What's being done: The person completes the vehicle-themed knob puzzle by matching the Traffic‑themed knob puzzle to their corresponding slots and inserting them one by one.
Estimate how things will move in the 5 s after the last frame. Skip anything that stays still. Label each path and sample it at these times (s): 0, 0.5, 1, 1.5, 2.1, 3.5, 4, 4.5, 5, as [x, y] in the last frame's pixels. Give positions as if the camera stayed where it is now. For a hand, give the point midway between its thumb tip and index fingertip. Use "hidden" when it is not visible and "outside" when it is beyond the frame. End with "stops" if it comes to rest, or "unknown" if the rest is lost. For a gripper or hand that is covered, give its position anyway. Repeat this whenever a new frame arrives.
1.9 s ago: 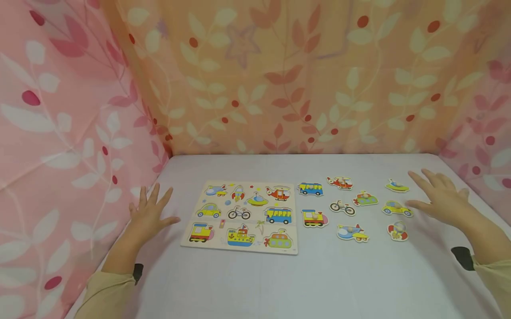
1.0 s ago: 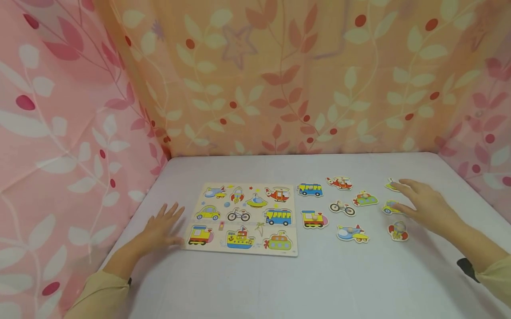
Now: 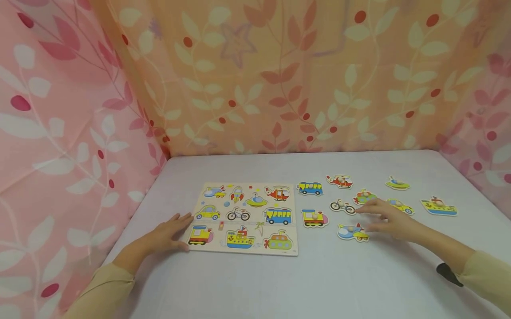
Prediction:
airplane puzzle piece: [352, 232] [352, 232] [352, 233] [352, 232] [346, 224] [321, 209] [312, 204] [305, 201] [296, 197]
right hand: [361, 222] [350, 230] [349, 232] [349, 231] [344, 222] [320, 207] [311, 202] [303, 199] [294, 194]

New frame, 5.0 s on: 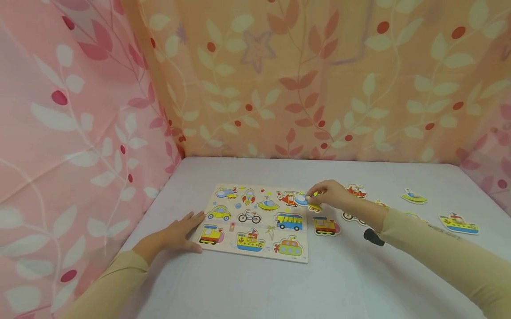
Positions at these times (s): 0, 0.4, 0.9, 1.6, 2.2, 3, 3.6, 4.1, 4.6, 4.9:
airplane puzzle piece: [307, 203] [300, 201] [291, 199] [281, 197] [274, 196] [262, 196] [252, 198] [246, 196] [241, 197] [238, 196]
right hand: [306, 199] [300, 198] [291, 196] [280, 194] [273, 193] [260, 192] [250, 194] [244, 194] [239, 194] [236, 195]

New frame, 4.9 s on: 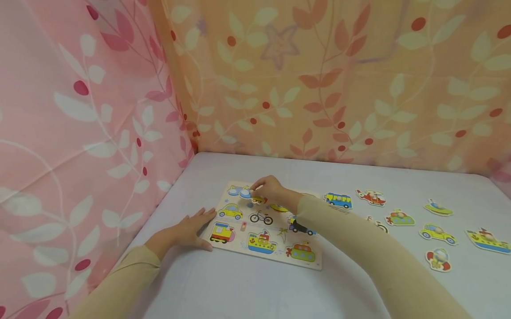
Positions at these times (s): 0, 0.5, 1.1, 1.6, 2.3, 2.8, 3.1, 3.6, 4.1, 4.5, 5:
airplane puzzle piece: [252, 196] [246, 195] [241, 192] stops
right hand: [249, 194] [244, 192] [240, 190] [236, 189] [239, 187] [252, 180] [262, 176] [282, 176] [298, 175] [309, 175] [326, 176]

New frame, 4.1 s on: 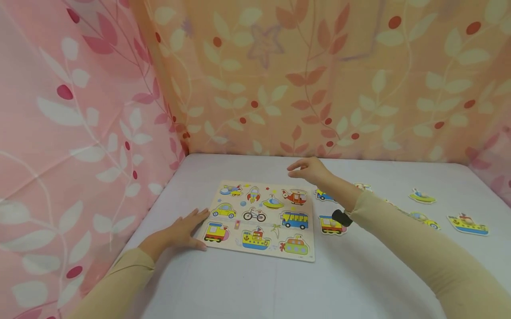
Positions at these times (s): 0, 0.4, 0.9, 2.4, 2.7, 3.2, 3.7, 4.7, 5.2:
right hand: [289, 172] [299, 171] [315, 171] [390, 182] [402, 191] [413, 213] unknown

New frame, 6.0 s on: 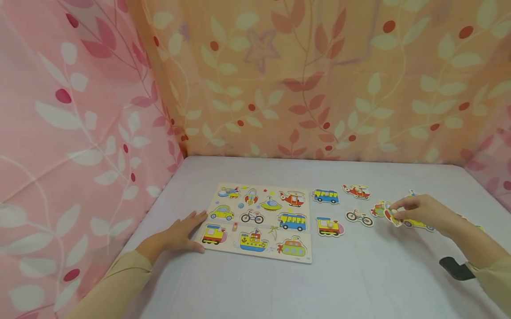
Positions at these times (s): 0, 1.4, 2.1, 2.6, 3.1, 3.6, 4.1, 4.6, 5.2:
rocket puzzle piece: [393, 215] [337, 196] [322, 195] [313, 193] [301, 194] [289, 194] [279, 194] [271, 194] [262, 195]
right hand: [392, 215] [335, 195] [320, 193] [312, 191] [300, 191] [289, 192] [278, 191] [269, 193] [260, 193]

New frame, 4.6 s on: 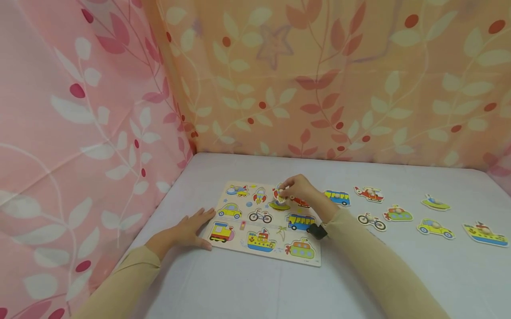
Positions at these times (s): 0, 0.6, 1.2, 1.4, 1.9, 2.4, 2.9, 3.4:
rocket puzzle piece: [279, 194] [270, 195] [261, 196] stops
right hand: [278, 193] [269, 193] [260, 193] [259, 195] [258, 196] [276, 185] [264, 192] [262, 200]

